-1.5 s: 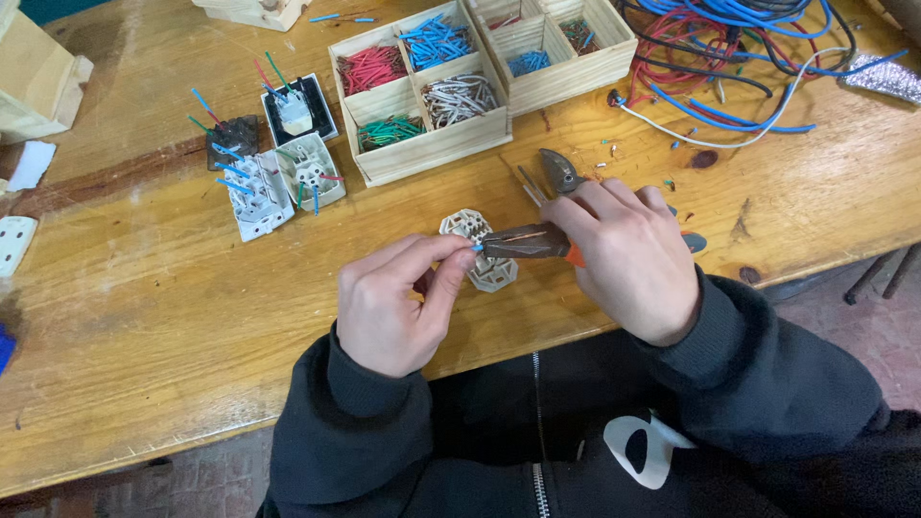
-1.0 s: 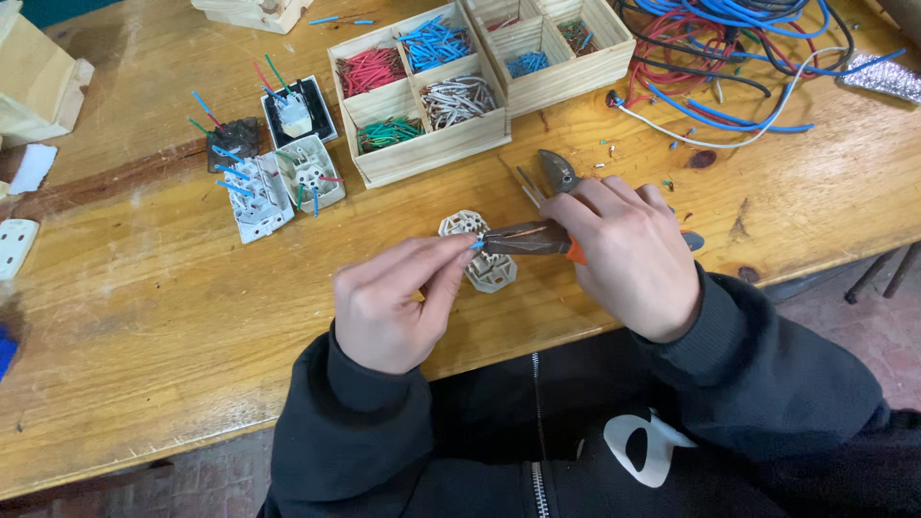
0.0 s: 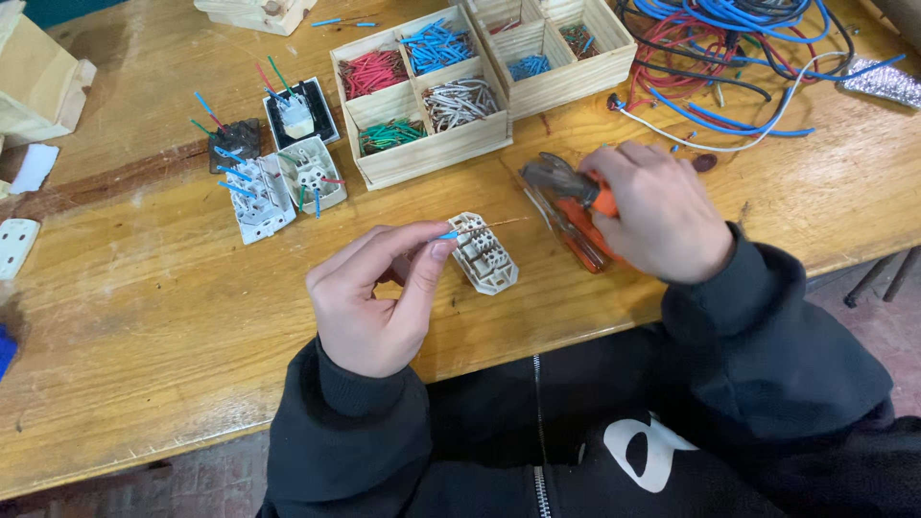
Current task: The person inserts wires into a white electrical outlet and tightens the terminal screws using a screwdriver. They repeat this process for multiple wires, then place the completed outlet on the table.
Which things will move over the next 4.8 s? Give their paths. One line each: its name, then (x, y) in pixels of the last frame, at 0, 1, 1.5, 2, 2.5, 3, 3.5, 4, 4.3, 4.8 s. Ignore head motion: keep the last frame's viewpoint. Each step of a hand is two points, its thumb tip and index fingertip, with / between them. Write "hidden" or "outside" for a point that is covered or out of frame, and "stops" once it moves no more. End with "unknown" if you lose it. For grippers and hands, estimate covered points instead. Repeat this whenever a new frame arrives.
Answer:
short blue wire with stripped copper end: (468, 230) (490, 249) (503, 254) (507, 263) (495, 242) (496, 243) (499, 243) (498, 240) (490, 237) (508, 256)
pliers with orange and grey handles: (593, 193) (631, 176) stops
left hand: (445, 240)/(447, 233) (466, 254)/(468, 250) (480, 264)/(481, 254) (477, 262)/(484, 262) (478, 248)/(473, 237) (470, 253)/(471, 239) (474, 254)/(473, 248) (468, 251)/(467, 242) (464, 251)/(460, 240) (485, 265)/(482, 259)
right hand: (598, 213)/(585, 175) (543, 265)/(542, 230) (554, 240)/(553, 242) (550, 252)/(546, 250) (541, 233)/(541, 234) (541, 232)/(544, 238) (541, 231)/(544, 239) (537, 233)/(542, 242) (543, 233)/(543, 236) (530, 262)/(529, 232)

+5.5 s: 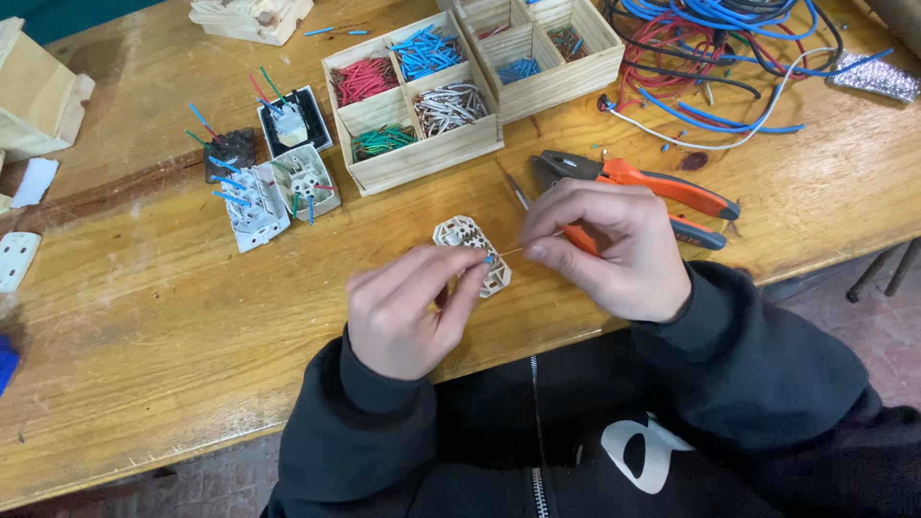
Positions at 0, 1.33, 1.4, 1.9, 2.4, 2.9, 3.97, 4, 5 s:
short blue wire with stripped copper end: (504, 255) (499, 242) (500, 242) (498, 241) (489, 244) stops
white triple electrical outlet: (472, 249) (445, 213) (442, 211) (439, 208) (443, 209) stops
left hand: (483, 261)/(481, 259) (488, 255)/(416, 183) (488, 250)/(412, 182) (480, 243)/(405, 185) (480, 238)/(413, 186) (479, 239)/(414, 186) (478, 233)/(413, 182) (478, 234)/(414, 182) (477, 241)/(422, 185)
right hand: (525, 246)/(531, 245) (516, 243)/(506, 241) (520, 245)/(507, 241) (511, 240)/(506, 243) (496, 250)/(493, 245) (498, 253)/(493, 246) (500, 245)/(495, 233) (500, 244)/(495, 232) (494, 254)/(494, 233)

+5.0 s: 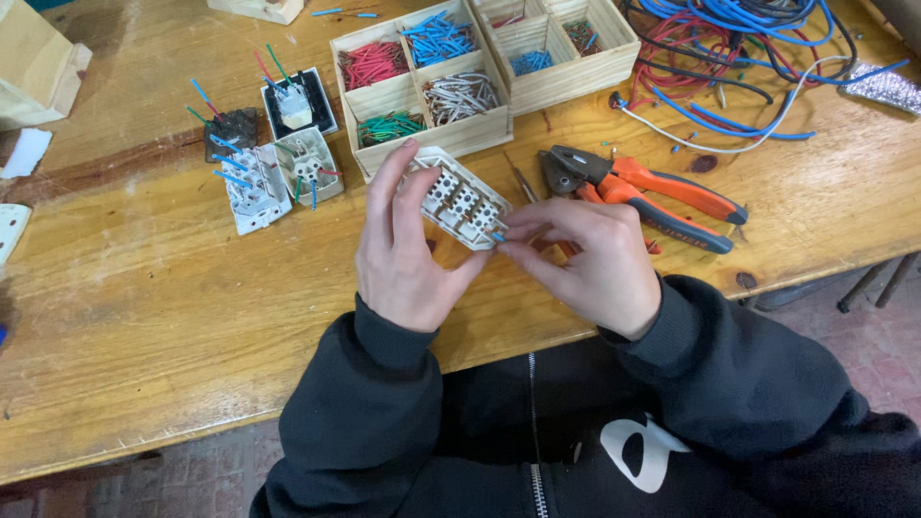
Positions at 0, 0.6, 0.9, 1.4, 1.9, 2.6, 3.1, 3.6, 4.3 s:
white triple electrical outlet: (459, 199) (463, 202) (464, 202) (467, 204) (468, 207) (477, 197) (478, 200) (473, 199) (470, 200)
orange-handled screwdriver: (530, 194) (530, 194) (530, 194) (530, 194) (530, 194) (530, 194) (530, 194) (560, 226) (570, 224)
left hand: (486, 234)/(435, 174) (489, 240)/(445, 178) (495, 243)/(447, 178) (494, 245)/(454, 182) (498, 239)/(455, 186) (502, 249)/(478, 183) (506, 255)/(456, 186) (512, 255)/(446, 198) (504, 252)/(446, 200)
right hand: (504, 248)/(505, 226) (501, 246)/(507, 231) (500, 244)/(510, 232) (502, 244)/(509, 242) (504, 246)/(518, 258) (500, 240)/(523, 240) (513, 235)/(529, 233) (552, 255)/(571, 218) (558, 239)/(565, 217)

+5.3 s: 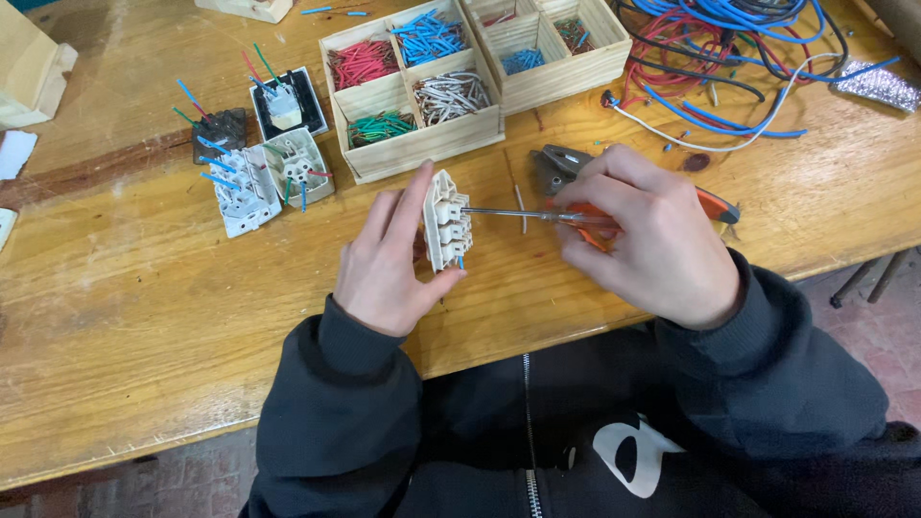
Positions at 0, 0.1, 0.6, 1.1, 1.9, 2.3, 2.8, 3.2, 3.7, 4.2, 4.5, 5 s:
white triple electrical outlet: (448, 222) (447, 222) (441, 220) (433, 214) stops
orange-handled screwdriver: (558, 216) (557, 216) (547, 235) (532, 258) (530, 257) (529, 258) (530, 258) (528, 252) stops
left hand: (459, 272)/(428, 163) (458, 272)/(431, 169) (459, 268)/(423, 181) (454, 249)/(410, 164) (434, 223)/(413, 166) (439, 235)/(414, 165) (440, 229)/(415, 167) (445, 229)/(417, 167) (446, 233)/(416, 166) stops
right hand: (563, 225)/(551, 201) (554, 222)/(549, 201) (552, 239)/(554, 235) (518, 262)/(522, 249) (521, 257)/(530, 250) (502, 270)/(526, 233) (501, 273)/(522, 240) (510, 256)/(528, 236) (512, 253)/(535, 246) (508, 254)/(527, 242) stops

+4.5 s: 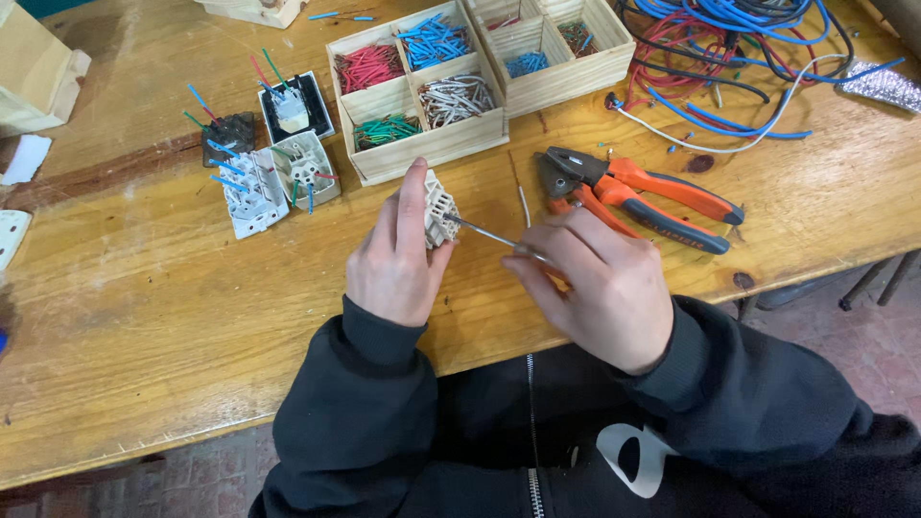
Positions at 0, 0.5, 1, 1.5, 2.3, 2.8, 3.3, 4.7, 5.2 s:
left hand: (447, 239)/(423, 169) (448, 241)/(420, 168) (447, 243)/(419, 168) (449, 238)/(424, 170) (449, 241)/(421, 168) (450, 240)/(425, 169) (447, 243)/(424, 171) (466, 244)/(405, 161) (455, 242)/(405, 163)

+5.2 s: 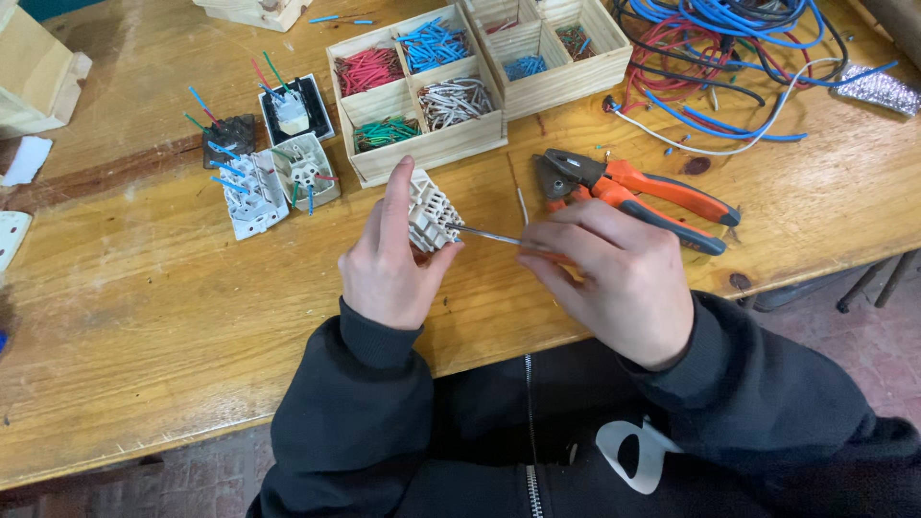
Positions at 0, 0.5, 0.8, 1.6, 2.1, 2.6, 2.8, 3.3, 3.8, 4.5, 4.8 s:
white triple electrical outlet: (430, 213) (431, 213) (430, 214) (431, 211) (436, 210) (431, 210) (438, 205) (430, 203) (416, 200) (429, 205) (428, 202)
orange-handled screwdriver: (540, 248) (537, 251) (536, 256) (531, 262) (526, 257) (512, 259) (507, 243) (508, 241) (543, 241) (536, 246) (545, 238)
left hand: (455, 244)/(405, 165) (455, 240)/(407, 167) (453, 242)/(406, 166) (445, 233)/(410, 171) (439, 232)/(421, 172) (437, 221)/(422, 161) (445, 229)/(430, 164) (435, 220)/(421, 167) (435, 223)/(385, 155) (442, 236)/(397, 167) (446, 232)/(405, 173)
right hand: (522, 249)/(526, 239) (512, 254)/(532, 239) (522, 252)/(528, 243) (507, 268)/(511, 246) (516, 266)/(492, 239) (508, 265)/(478, 241) (506, 263)/(495, 239) (506, 257)/(484, 237) (532, 256)/(523, 228) (531, 252)/(513, 237) (526, 250)/(536, 228)

